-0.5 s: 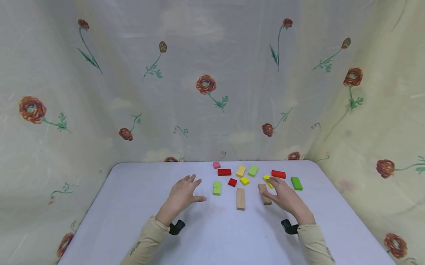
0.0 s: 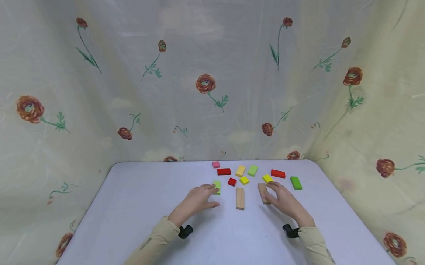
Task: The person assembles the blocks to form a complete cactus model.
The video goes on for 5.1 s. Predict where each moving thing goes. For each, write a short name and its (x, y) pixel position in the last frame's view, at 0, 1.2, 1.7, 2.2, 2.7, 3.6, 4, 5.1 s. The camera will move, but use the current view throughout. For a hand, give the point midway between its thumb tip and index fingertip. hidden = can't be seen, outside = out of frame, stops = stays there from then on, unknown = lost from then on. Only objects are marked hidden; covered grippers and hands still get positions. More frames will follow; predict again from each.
long plain wooden block: (240, 198) (240, 199) (239, 200) (223, 205) (210, 216) (217, 244) stops
left hand: (223, 194) (243, 200) (241, 201) (228, 207) (215, 220) (223, 249) stops
right hand: (266, 186) (264, 193) stops

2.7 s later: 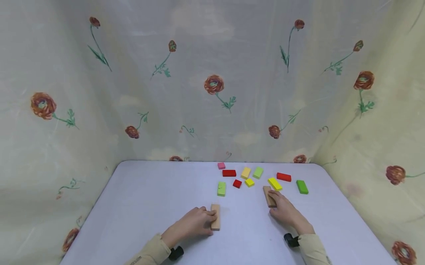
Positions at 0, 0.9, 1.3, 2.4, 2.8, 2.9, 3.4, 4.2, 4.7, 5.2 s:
long plain wooden block: (215, 217) (222, 246) stops
long plain wooden block: (270, 197) (269, 197) (269, 197) (267, 198) (263, 198) (261, 199) (249, 199) (229, 205) (223, 209) (219, 215)
left hand: (220, 221) (228, 250) stops
right hand: (270, 197) (269, 197) (270, 196) (268, 198) (264, 198) (262, 198) (251, 199) (232, 205) (227, 209) (225, 215)

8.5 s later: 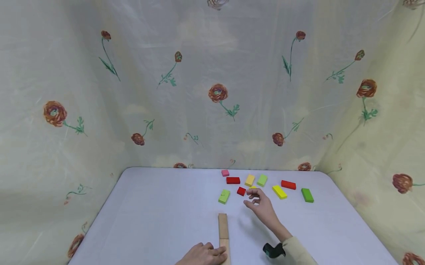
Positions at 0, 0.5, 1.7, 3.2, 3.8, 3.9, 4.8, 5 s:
small red square block: (241, 191) (241, 191) (241, 191) (235, 198) (228, 201) (226, 201) (222, 208) (222, 210)
right hand: (247, 192) (253, 186) (246, 186) (239, 194) (232, 197) (231, 197) (227, 202) (227, 203)

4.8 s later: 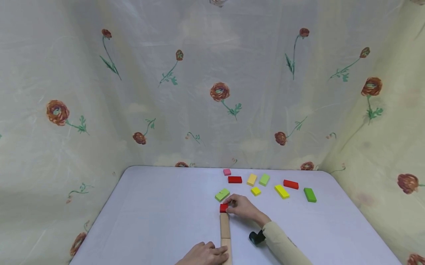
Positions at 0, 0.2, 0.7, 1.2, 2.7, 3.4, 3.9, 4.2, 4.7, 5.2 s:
dark green rectangular block: (310, 195) (310, 195) (310, 195) (310, 195) (310, 194) (310, 196) (303, 201) (296, 202) (281, 205) (258, 212)
right hand: (228, 202) (228, 203) (229, 201) (248, 186) (311, 188) (309, 193) (303, 197) (297, 198) (282, 201) (260, 206)

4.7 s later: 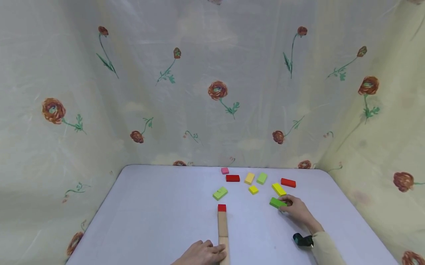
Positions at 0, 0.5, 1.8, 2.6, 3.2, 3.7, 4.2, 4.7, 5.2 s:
dark green rectangular block: (278, 204) (256, 211) (235, 219) stops
right hand: (279, 200) (257, 205) (236, 213) (245, 202) (274, 185) (283, 183) (281, 185) stops

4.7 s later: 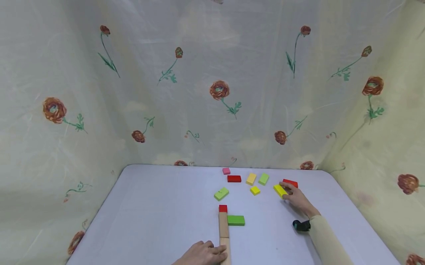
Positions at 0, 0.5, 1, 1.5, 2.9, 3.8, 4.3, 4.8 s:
bright yellow rectangular block: (280, 191) (279, 191) (279, 190) (275, 194) (246, 204) (243, 208) stops
right hand: (281, 186) (280, 186) (281, 188) (276, 191) (250, 200) (247, 203) (247, 203) (260, 189)

